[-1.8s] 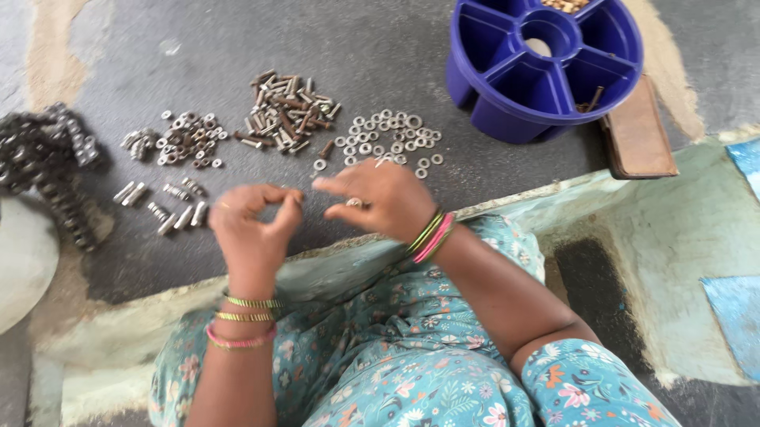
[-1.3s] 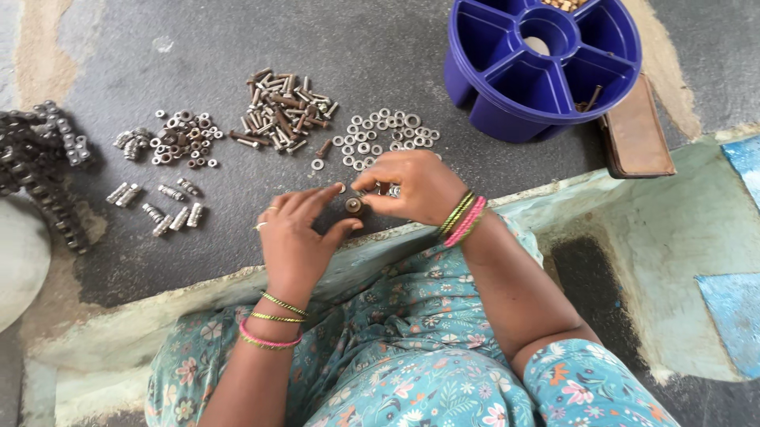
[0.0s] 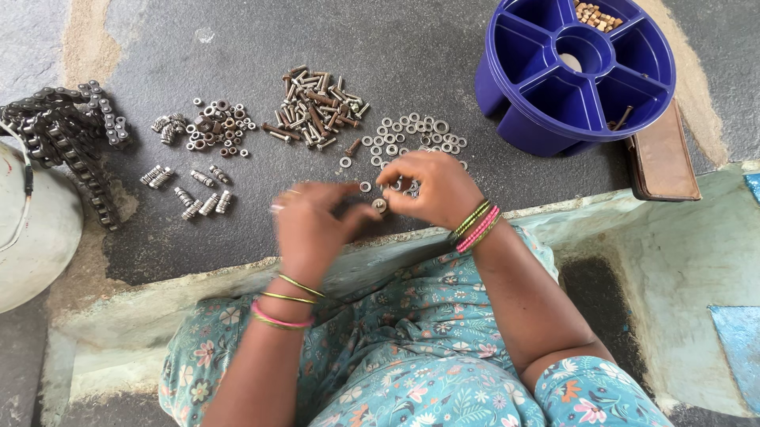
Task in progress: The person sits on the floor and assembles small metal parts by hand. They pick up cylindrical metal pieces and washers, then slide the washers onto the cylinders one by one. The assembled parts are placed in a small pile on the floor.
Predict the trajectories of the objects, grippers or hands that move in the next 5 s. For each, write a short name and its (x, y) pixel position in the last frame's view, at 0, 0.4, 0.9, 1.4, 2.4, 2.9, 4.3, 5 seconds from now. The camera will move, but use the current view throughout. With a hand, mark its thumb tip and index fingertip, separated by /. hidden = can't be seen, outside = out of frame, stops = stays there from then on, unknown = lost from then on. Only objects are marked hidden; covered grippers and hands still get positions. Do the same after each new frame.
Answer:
left hand: (371, 212)/(354, 191) (245, 164)/(242, 151) (305, 175)/(292, 180) (379, 219)/(365, 189) (385, 220)/(370, 200) (384, 217)/(371, 201) (390, 218)/(371, 203) (391, 219)/(372, 203)
right hand: (388, 193)/(385, 181) (377, 152)/(374, 129) (363, 198)/(357, 178) (388, 205)/(381, 190) (382, 218)/(377, 195) (380, 211)/(379, 199) (386, 211)/(377, 204) (390, 206)/(378, 197)

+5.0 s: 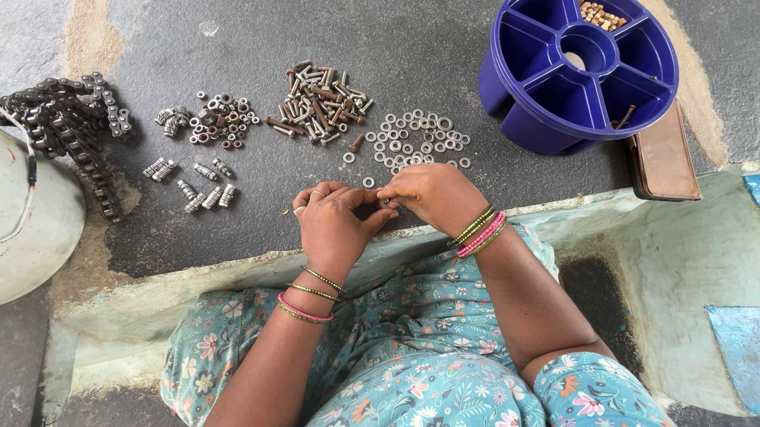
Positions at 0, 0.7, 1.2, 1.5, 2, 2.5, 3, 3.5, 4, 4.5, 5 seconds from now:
bolt stacked with large dark washers: (385, 205) (384, 205) (383, 204) (382, 204) (381, 205) (373, 222) (371, 215) (368, 215) (368, 219) (362, 216) (371, 219)
left hand: (394, 215)/(375, 198) (394, 216)/(376, 198) (393, 214)/(374, 199) (385, 213)/(375, 197) (393, 224)/(375, 178) (376, 231)/(370, 208) (375, 223)/(366, 204) (369, 220)/(361, 204) (365, 228)/(361, 208) (361, 225)/(357, 206) (366, 228)/(362, 207)
right hand: (393, 201)/(381, 192) (392, 204)/(385, 195) (388, 206)/(380, 191) (382, 205)/(391, 192) (382, 196)/(393, 187) (384, 218)/(386, 207) (384, 202)/(385, 201) (381, 207)/(372, 197) (385, 215)/(378, 202) (383, 211)/(384, 200) (384, 191)/(378, 199)

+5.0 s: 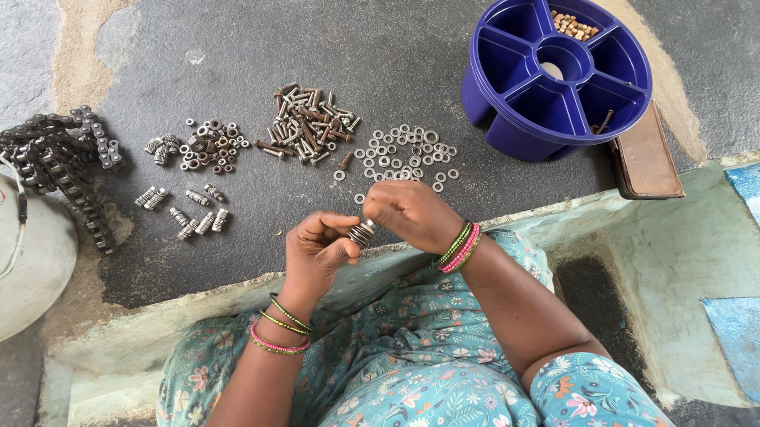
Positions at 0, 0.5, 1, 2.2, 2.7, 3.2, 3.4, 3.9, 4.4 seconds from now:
bolt stacked with large dark washers: (361, 234) (354, 232) (359, 232) (357, 235) (357, 234) (260, 216) (226, 209) (208, 205) (190, 201)
left hand: (357, 243)/(352, 223) (353, 240)/(349, 221) (355, 239)/(354, 220) (349, 239)/(355, 220) (352, 238)/(356, 220) (334, 226)/(330, 223) (254, 199)/(229, 194) (271, 182)/(266, 160) (299, 185)/(282, 149)
right hand: (371, 206)/(366, 214) (369, 219)/(368, 214) (369, 223)/(373, 216) (378, 229)/(375, 220) (374, 228)/(374, 222) (353, 203)/(370, 212) (372, 189)/(384, 191) (380, 183)/(397, 126) (357, 218)/(360, 158)

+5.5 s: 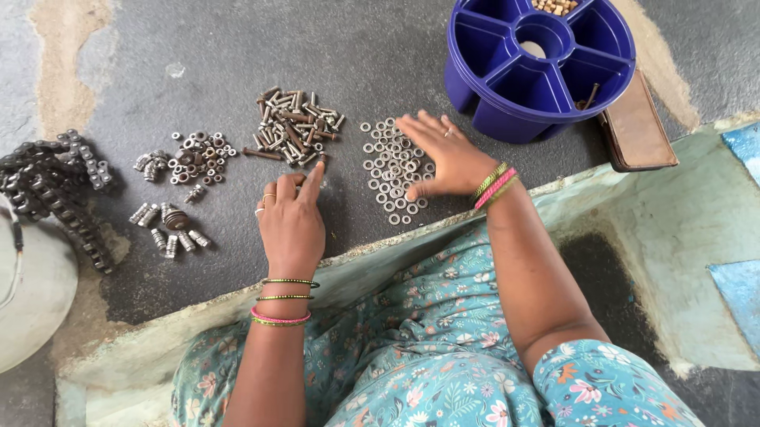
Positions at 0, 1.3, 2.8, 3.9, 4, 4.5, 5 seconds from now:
steel bolt: (322, 160) (341, 217) (349, 219) (349, 217) stops
handful of steel washers: hidden hidden (395, 167) (388, 168) (392, 164) (391, 152) (411, 153)
left hand: (310, 193)/(321, 165) (348, 224)/(342, 183) (356, 227)/(353, 213) (357, 227)/(351, 210) (355, 226)/(351, 209) (354, 226)/(347, 217) (350, 221)/(341, 214)
right hand: (404, 200)/(393, 120) (361, 202)/(363, 197) (395, 198)/(389, 151) (383, 172)/(382, 161) (388, 164)/(385, 157) (398, 142)/(389, 132) (409, 133)/(402, 125)

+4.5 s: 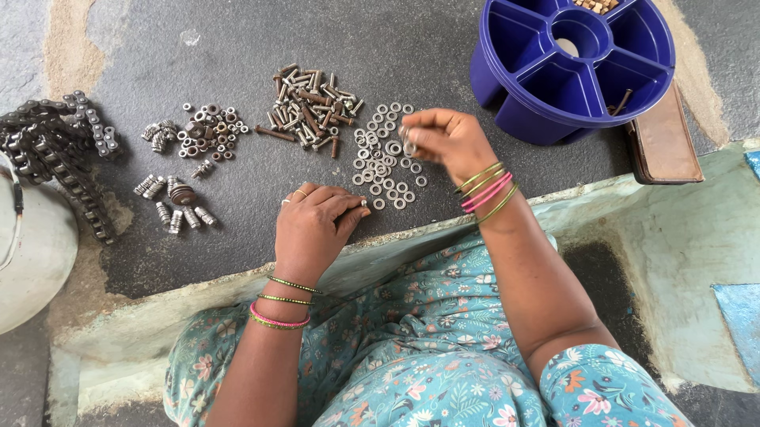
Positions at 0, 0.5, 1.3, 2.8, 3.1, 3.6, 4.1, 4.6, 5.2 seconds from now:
steel bolt: (362, 203) (358, 201) (361, 207) (365, 217) (372, 220) (373, 219) (374, 218) (374, 226) (374, 212)
handful of steel washers: (407, 141) (429, 144) (376, 209) (378, 216) (381, 221) (381, 218) (381, 219) (376, 227) (376, 211)
left hand: (365, 214)/(359, 204) (362, 209)/(354, 201) (346, 220)/(352, 201) (349, 219)/(354, 223) (356, 230)/(365, 227) (364, 232)/(370, 231) (367, 231)/(373, 226) (378, 241)/(372, 218) (366, 229)/(368, 210)
right hand: (416, 132)/(408, 121) (429, 124)/(423, 114) (400, 153)/(346, 160) (402, 148)/(333, 168) (401, 154)/(338, 173) (405, 153)/(349, 182) (404, 153)/(344, 178) (413, 154)/(345, 176) (427, 144)/(359, 153)

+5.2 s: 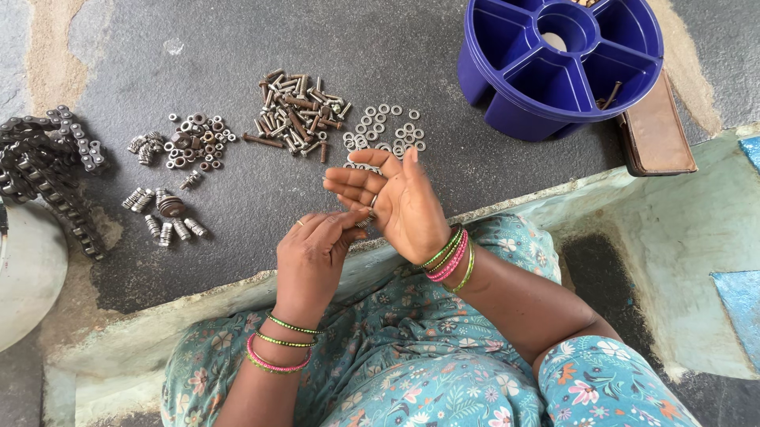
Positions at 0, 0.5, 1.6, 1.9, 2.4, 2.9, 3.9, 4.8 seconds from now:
steel bolt: (368, 216) (345, 212) (342, 207) (338, 209) (342, 208) (344, 208) stops
handful of steel washers: (370, 215) (345, 212) (342, 207) (338, 209) (342, 208) (344, 208) stops
steel washer: hidden hidden (353, 196) (340, 207) (342, 207) (344, 207) hidden hidden
steel washer: hidden hidden hidden hidden hidden (391, 144) (347, 208) (346, 213)
left hand: (361, 233)/(363, 214) (347, 222)/(345, 199) (347, 218)/(342, 197) (346, 218)/(342, 197) (352, 218)/(345, 197) (352, 220)/(345, 197) (346, 219)/(332, 183) (340, 217)/(333, 185)
right hand: (419, 146)/(351, 156) (364, 185)/(361, 156) (362, 200)/(357, 191) (348, 211)/(341, 200) (391, 134)/(379, 122) (397, 147)/(396, 143) (359, 212)/(357, 203) (349, 227)/(334, 206)

